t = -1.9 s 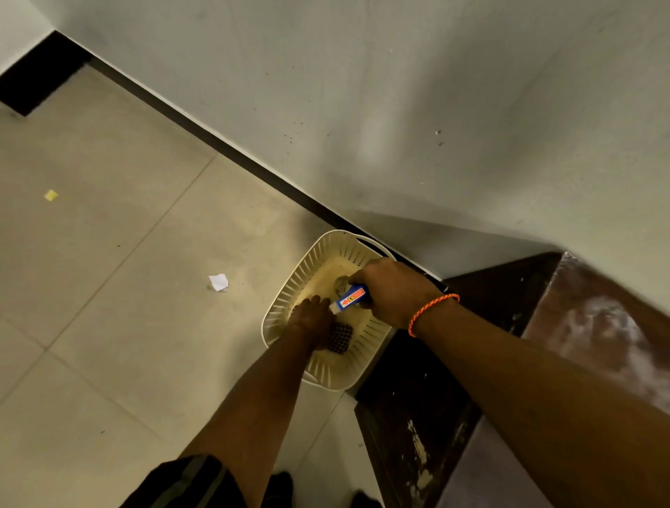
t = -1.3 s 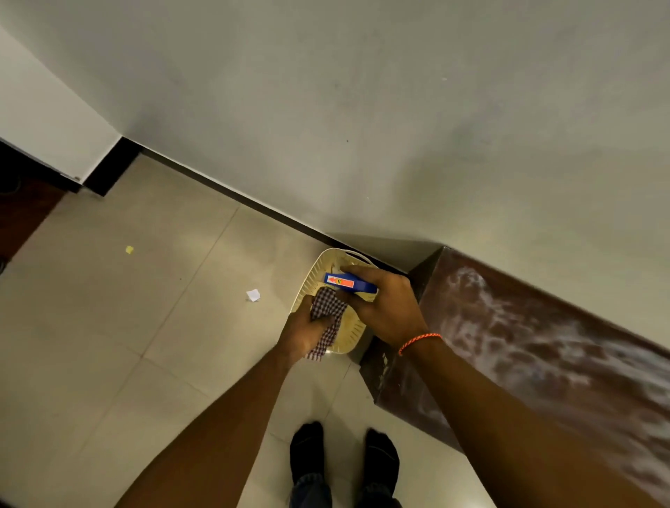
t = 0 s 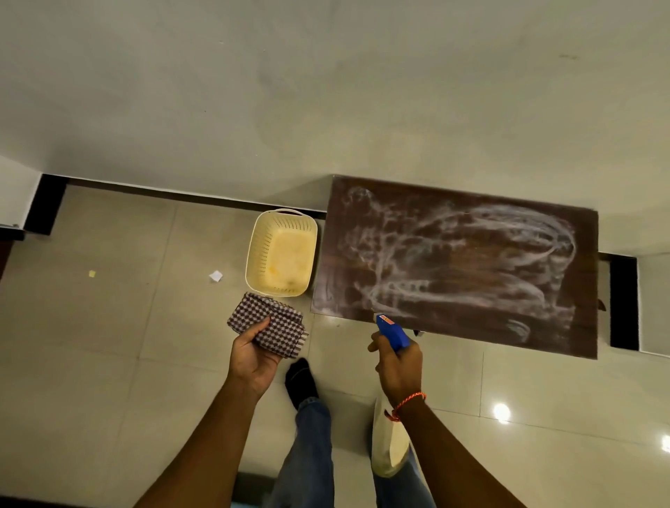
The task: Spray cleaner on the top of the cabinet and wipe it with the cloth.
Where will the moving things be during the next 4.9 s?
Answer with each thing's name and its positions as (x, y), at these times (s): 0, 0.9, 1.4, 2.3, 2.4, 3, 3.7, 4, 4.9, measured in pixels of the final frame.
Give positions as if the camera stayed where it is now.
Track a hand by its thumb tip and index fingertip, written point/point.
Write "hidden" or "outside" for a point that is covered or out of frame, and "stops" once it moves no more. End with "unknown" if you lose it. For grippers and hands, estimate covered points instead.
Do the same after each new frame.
checkered cloth: (269, 324) (272, 320) (273, 323) (332, 277) (344, 293) (344, 297) (355, 195) (357, 203) (355, 263)
spray bottle with blue head: (392, 398) (404, 332) (412, 308) (410, 367) (412, 366) (420, 358) (427, 305) (433, 316) (443, 334)
left hand: (269, 324)/(272, 310) (273, 320)/(274, 308) (274, 323)/(275, 311) (334, 298)/(337, 258) (348, 313)/(353, 270) (371, 308)/(345, 289) (381, 200)/(351, 181) (380, 211)/(355, 189) (383, 265)/(352, 250)
right hand: (379, 338)/(375, 341) (411, 276)/(403, 284) (420, 255)/(412, 257) (410, 315)/(401, 312) (414, 314)/(405, 310) (418, 313)/(409, 310) (432, 264)/(418, 264) (437, 276)/(429, 270) (445, 291)/(430, 294)

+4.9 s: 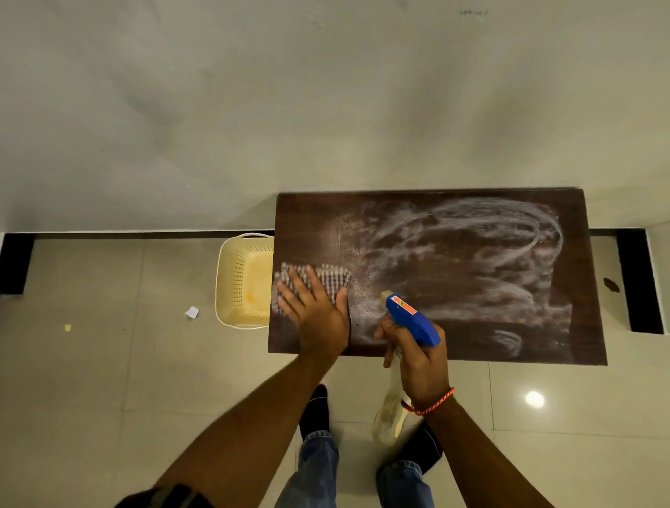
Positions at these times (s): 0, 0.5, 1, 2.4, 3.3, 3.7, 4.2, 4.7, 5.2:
checkered cloth: (312, 288) (306, 210) (313, 329) (312, 309) (322, 332) (303, 332) (305, 315) (323, 223) (340, 323)
spray bottle with blue head: (400, 372) (408, 354) (424, 420) (410, 413) (404, 393) (407, 399) (402, 380) (424, 383) (436, 390)
left hand: (342, 286)/(309, 274) (335, 211)/(301, 195) (346, 333)/(314, 317) (319, 328)/(316, 286) (334, 361)/(328, 326) (319, 345)/(306, 316) (319, 308)/(302, 279) (339, 225)/(325, 200) (358, 335)/(344, 302)
right hand: (396, 319)/(383, 323) (406, 301)/(394, 294) (419, 363)/(402, 358) (407, 364)/(393, 356) (404, 350)/(391, 347) (405, 356)/(391, 347) (399, 336)/(388, 334) (422, 342)/(409, 337) (436, 347)/(424, 339)

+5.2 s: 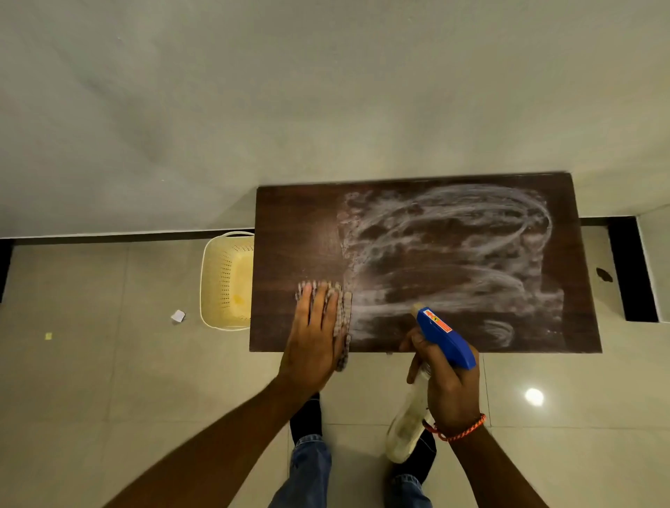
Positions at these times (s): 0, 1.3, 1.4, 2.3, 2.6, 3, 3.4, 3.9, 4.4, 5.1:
checkered cloth: (325, 319) (197, 330) (185, 323) (232, 314) (239, 315) (249, 310) (308, 310) (382, 314) (391, 297) (349, 210)
spray bottle with blue head: (422, 385) (448, 326) (446, 323) (432, 463) (433, 444) (448, 387) (465, 414) (496, 406) (487, 384) (512, 371)
left hand: (343, 332)/(329, 297) (189, 341)/(220, 320) (157, 328)/(203, 310) (185, 299)/(241, 289) (220, 306)/(244, 286) (263, 318)/(265, 292) (343, 337)/(305, 291) (395, 325)/(372, 288) (408, 316)/(388, 281) (361, 211)/(336, 190)
right hand: (422, 339)/(408, 332) (443, 245)/(431, 252) (440, 240)/(432, 256) (414, 382)/(409, 390) (420, 361)/(413, 371) (440, 313)/(429, 323) (467, 356)/(454, 341) (489, 348)/(472, 337) (481, 331)/(462, 334) (505, 325)/(497, 325)

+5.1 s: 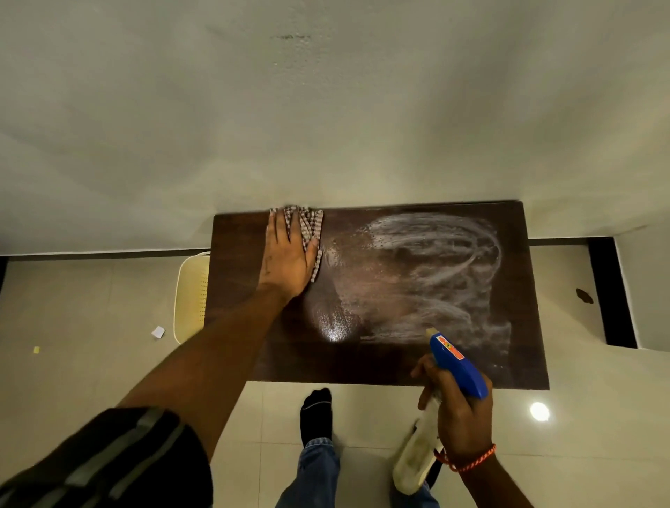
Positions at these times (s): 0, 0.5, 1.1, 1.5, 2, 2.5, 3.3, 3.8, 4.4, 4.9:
checkered cloth: (299, 239) (306, 327) (307, 241) (298, 241) (363, 256) (314, 246) (306, 255) (322, 336) (348, 259) (303, 332)
spray bottle with blue head: (432, 413) (434, 418) (436, 415) (420, 416) (428, 415) (429, 412) (439, 403) (445, 407) (459, 415) (457, 409)
left hand: (310, 240)/(288, 218) (310, 326)/(287, 297) (330, 237)/(302, 216) (298, 241)/(279, 216) (378, 267)/(367, 237) (331, 246)/(315, 223) (326, 256)/(307, 234) (333, 348)/(320, 314) (363, 261)/(342, 238) (310, 341)/(292, 310)
right hand: (433, 363)/(420, 365) (437, 370)/(420, 357) (437, 364)/(422, 364) (421, 368)/(403, 360) (431, 366)/(415, 368) (432, 366)/(416, 359) (441, 349)/(425, 349) (447, 351)/(432, 347) (460, 363)/(445, 358) (460, 362)/(444, 358)

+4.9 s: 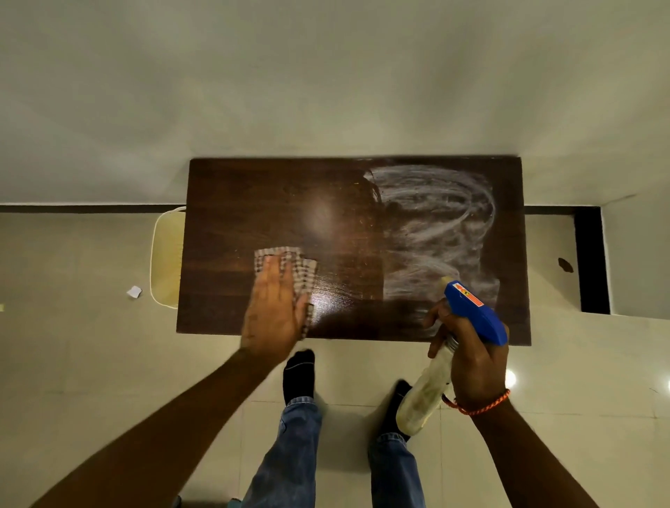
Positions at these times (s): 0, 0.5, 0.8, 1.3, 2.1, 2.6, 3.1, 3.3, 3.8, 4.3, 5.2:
checkered cloth: (286, 286) (219, 201) (267, 189) (361, 191) (358, 340) (259, 276) (254, 264) (266, 264) (290, 254) (306, 265) (365, 277)
spray bottle with blue head: (442, 358) (425, 356) (442, 362) (460, 365) (477, 361) (481, 318) (507, 332) (526, 349) (530, 418) (497, 441) (516, 383)
left hand: (292, 294)/(274, 263) (237, 200)/(211, 180) (288, 186)/(263, 164) (385, 193)/(361, 163) (366, 376)/(367, 322) (213, 266)/(251, 252) (196, 252)/(246, 245) (209, 248)/(262, 240) (241, 239)/(296, 230) (304, 278)/(324, 251) (379, 312)/(369, 264)
right hand: (448, 312)/(432, 309) (431, 312)/(415, 316) (451, 320)/(436, 318) (469, 319)/(453, 314) (489, 310)/(471, 317) (483, 247)/(470, 256) (528, 257)/(517, 262) (547, 279)/(533, 284) (535, 354)/(521, 360) (480, 380)/(464, 386) (519, 340)/(497, 329)

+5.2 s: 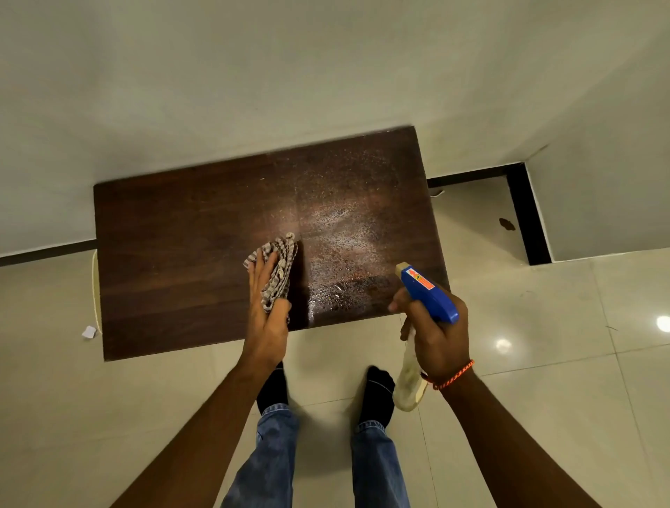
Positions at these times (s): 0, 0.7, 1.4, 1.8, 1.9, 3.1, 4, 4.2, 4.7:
checkered cloth: (274, 268) (424, 260) (264, 255) (406, 249) (409, 220) (173, 216) (390, 162) (302, 176) (198, 194)
spray bottle with blue head: (417, 340) (454, 340) (438, 336) (465, 332) (462, 327) (398, 304) (437, 291) (430, 290) (435, 309)
left hand: (292, 300)/(280, 255) (452, 295)/(436, 246) (298, 264)/(270, 239) (436, 267)/(411, 232) (437, 239)/(415, 203) (200, 224)/(175, 201) (405, 180)/(392, 143) (313, 192)/(298, 160) (230, 198)/(202, 180)
right hand: (412, 298)/(398, 292) (463, 301)/(451, 304) (448, 296)/(432, 292) (474, 296)/(458, 295) (470, 290)/(456, 290) (400, 267)/(389, 273) (444, 250)/(425, 261) (437, 245)/(420, 254) (445, 262)/(428, 267)

